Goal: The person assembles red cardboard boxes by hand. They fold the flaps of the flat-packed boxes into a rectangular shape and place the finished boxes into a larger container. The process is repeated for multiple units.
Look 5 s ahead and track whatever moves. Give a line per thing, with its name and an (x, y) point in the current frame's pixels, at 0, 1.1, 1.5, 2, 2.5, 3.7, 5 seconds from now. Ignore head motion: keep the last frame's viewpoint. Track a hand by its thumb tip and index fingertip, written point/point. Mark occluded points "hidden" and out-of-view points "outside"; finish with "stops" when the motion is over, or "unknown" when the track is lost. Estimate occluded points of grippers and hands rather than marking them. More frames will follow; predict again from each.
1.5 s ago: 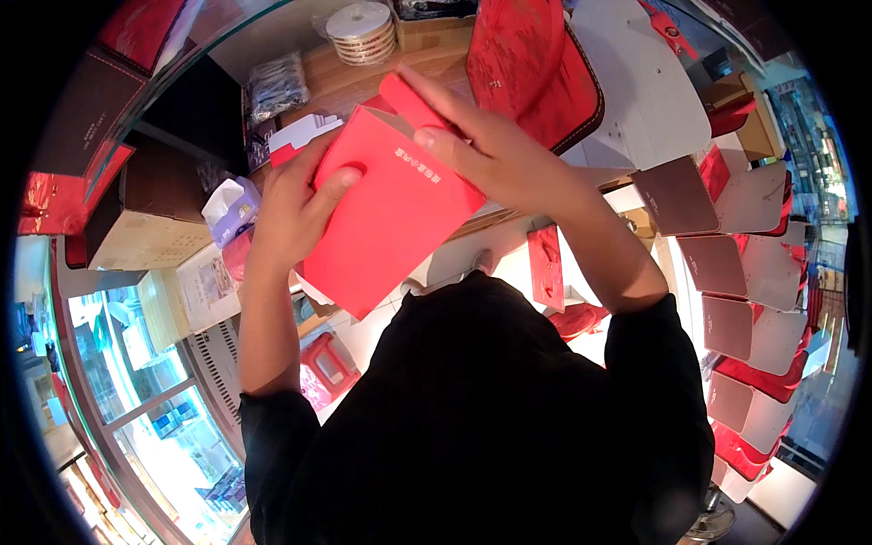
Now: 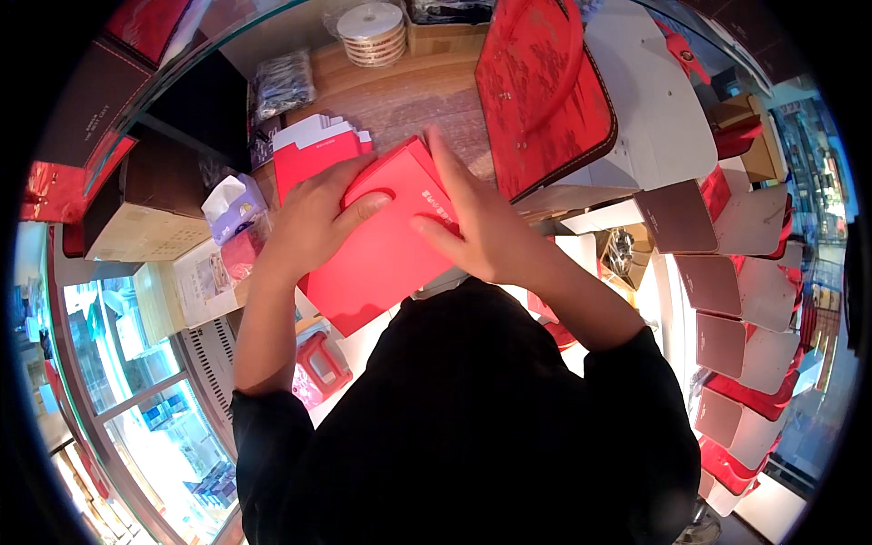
red cardboard box: (379, 234) (397, 200) (339, 226) (335, 260) (309, 302) (316, 318) (327, 210)
left hand: (387, 198)/(367, 158) (379, 186)/(359, 143) (295, 243)/(288, 228) (316, 272)/(237, 233) (263, 297)/(221, 273) (245, 319)/(200, 314) (312, 211)/(260, 151)
right hand: (422, 220)/(436, 131) (457, 171)/(475, 125) (425, 235)/(431, 188) (345, 205)/(335, 125) (308, 255)/(272, 174) (282, 237)/(254, 195) (373, 205)/(322, 151)

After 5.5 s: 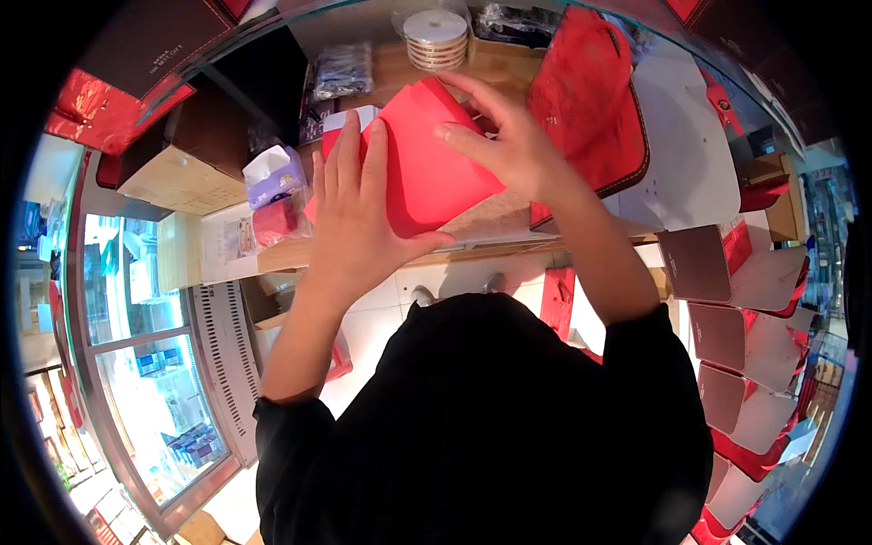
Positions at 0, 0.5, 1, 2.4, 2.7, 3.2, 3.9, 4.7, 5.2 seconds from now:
red cardboard box: (425, 161) (450, 177) (455, 176) (440, 151) (437, 194) (436, 192) (444, 182) (522, 183) (618, 220)
left hand: (438, 230)/(376, 117) (445, 235)/(416, 129) (446, 236)/(428, 127) (450, 197)/(389, 101) (405, 147)/(393, 97) (384, 156)/(370, 128) (433, 189)/(378, 128) (488, 232)/(474, 135) (487, 253)/(532, 160)
right hand: (440, 134)/(437, 82) (471, 136)/(478, 84) (477, 149)/(469, 94) (481, 170)/(473, 102) (492, 186)/(464, 121) (487, 156)/(479, 126) (525, 143)/(513, 98) (570, 257)/(642, 117) (624, 308)/(675, 271)

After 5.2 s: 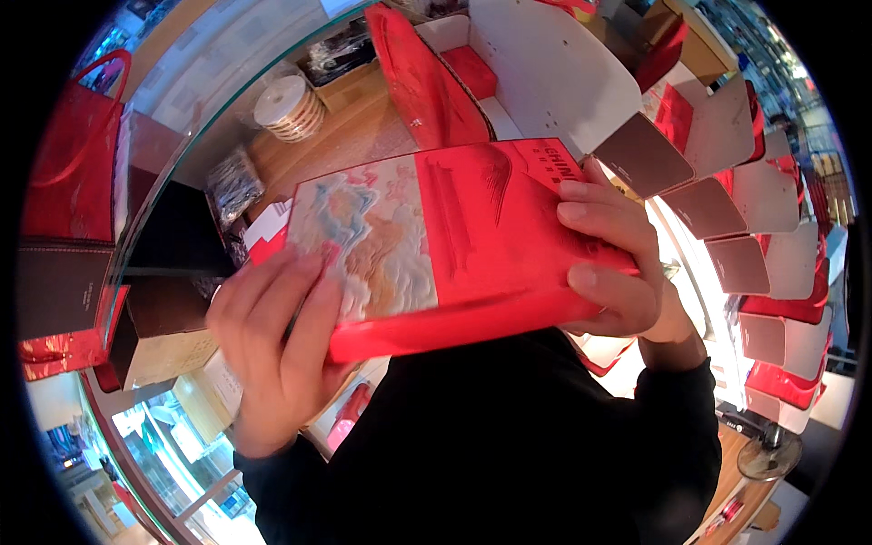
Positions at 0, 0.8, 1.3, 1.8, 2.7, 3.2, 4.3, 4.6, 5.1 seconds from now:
red cardboard box: (456, 245) (601, 69) (455, 77) (461, 105) (476, 131) (490, 99) hidden hidden hidden
red cardboard box: (268, 243) (268, 243) (268, 243) (268, 243) (268, 243) (268, 243) (304, 269) (299, 260) (302, 295)
large red patterned gift box with handles: (484, 84) (486, 142) (472, 122) (472, 124) (476, 103) (488, 101) (478, 78) stops
left hand: (376, 332)/(325, 267) (471, 151)/(482, 110) (423, 176)/(417, 156) (415, 180)/(408, 163) (522, 220)/(520, 179) (528, 221)/(527, 186) (351, 353)/(341, 342) (337, 348)/(324, 337) (321, 318)/(313, 310)
right hand: (538, 304)/(553, 259) (586, 119)/(615, 68) (500, 117)/(506, 71) (498, 115)/(469, 76) (465, 145)/(454, 124) (464, 132)/(446, 107) (353, 254)/(367, 249) (350, 230)/(352, 231) (385, 263)/(372, 249)

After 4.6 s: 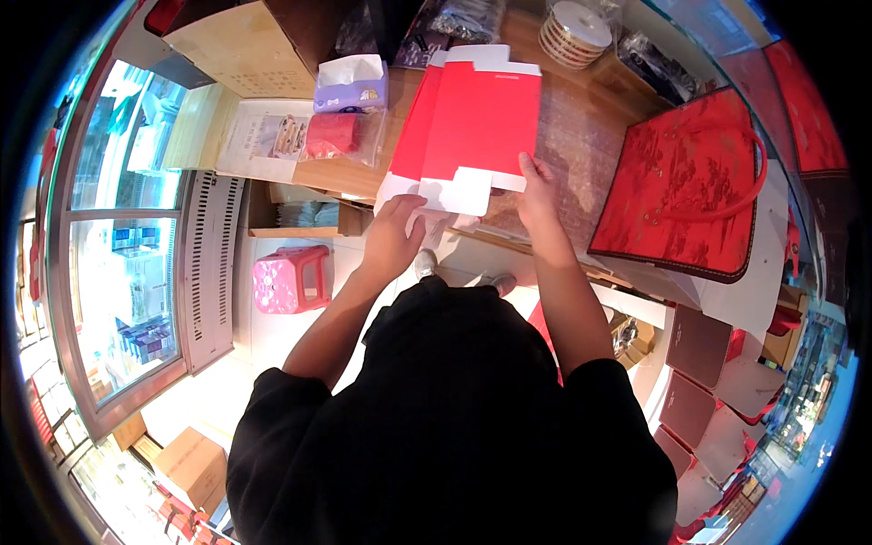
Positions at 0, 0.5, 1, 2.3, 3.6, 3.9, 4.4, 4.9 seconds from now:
red cardboard box: (480, 125) (530, 170) (582, 177) (529, 143) (681, 256) (696, 275) (692, 290) (682, 261)
left hand: (420, 219)/(420, 199) (466, 190)/(461, 174) (527, 158)/(524, 109) (498, 173)/(452, 118) (602, 247)/(559, 109) (622, 262)/(594, 97) (613, 241)/(619, 157) (638, 216)/(633, 94)
right hand: (523, 155)/(519, 156) (558, 219)/(556, 197) (597, 222)/(595, 199) (556, 183)/(558, 147) (628, 272)/(704, 192) (620, 290)/(716, 205) (651, 266)/(677, 226) (669, 243)/(714, 202)

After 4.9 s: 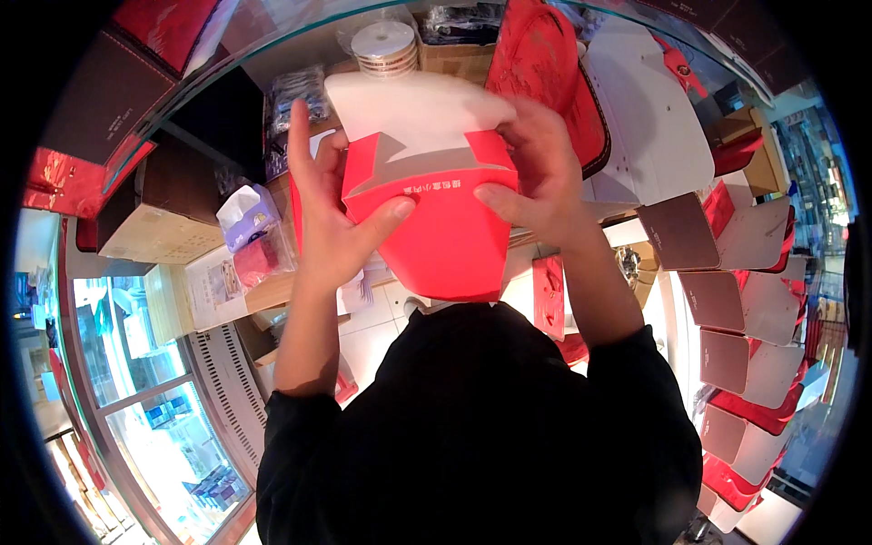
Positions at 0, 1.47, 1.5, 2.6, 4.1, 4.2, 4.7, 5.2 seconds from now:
red cardboard box: (436, 218) (424, 215) (423, 213) (410, 224) (437, 172) (439, 160) (376, 205) (405, 241)
left hand: (416, 201)/(343, 113) (405, 190)/(382, 145) (402, 189)/(381, 145) (400, 194)/(381, 152) (373, 219)/(371, 205) (363, 251)/(371, 245) (323, 219)/(328, 191) (387, 244)/(320, 164)
right hand: (475, 194)/(494, 118) (473, 136)/(446, 90) (469, 139)/(443, 90) (459, 168)/(439, 128) (514, 164)/(524, 135) (522, 170)/(525, 147) (474, 208)/(467, 178) (442, 238)/(459, 115)

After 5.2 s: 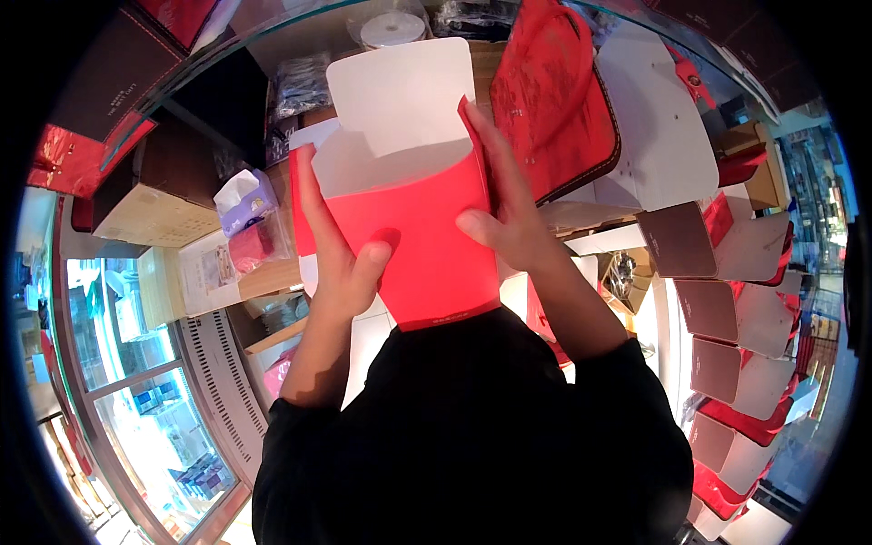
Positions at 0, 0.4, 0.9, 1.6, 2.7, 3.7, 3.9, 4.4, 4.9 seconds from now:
red cardboard box: (409, 232) (430, 237) (444, 243) (449, 219) (439, 233) (429, 234) (434, 232) (429, 240) (427, 242)
left hand: (391, 234)/(325, 149) (385, 206)/(355, 147) (395, 203)/(383, 163) (418, 220)/(392, 175) (425, 206)/(403, 155) (415, 205)/(400, 153) (417, 209)/(402, 156) (421, 216)/(404, 162) (422, 215)/(410, 164)
right hand: (448, 231)/(470, 108) (461, 247)/(484, 122) (476, 222)/(485, 167) (480, 223)/(490, 166) (484, 178)/(452, 131) (471, 184)/(443, 127) (477, 181)/(447, 131) (474, 188)/(449, 133) (472, 197)/(456, 132)

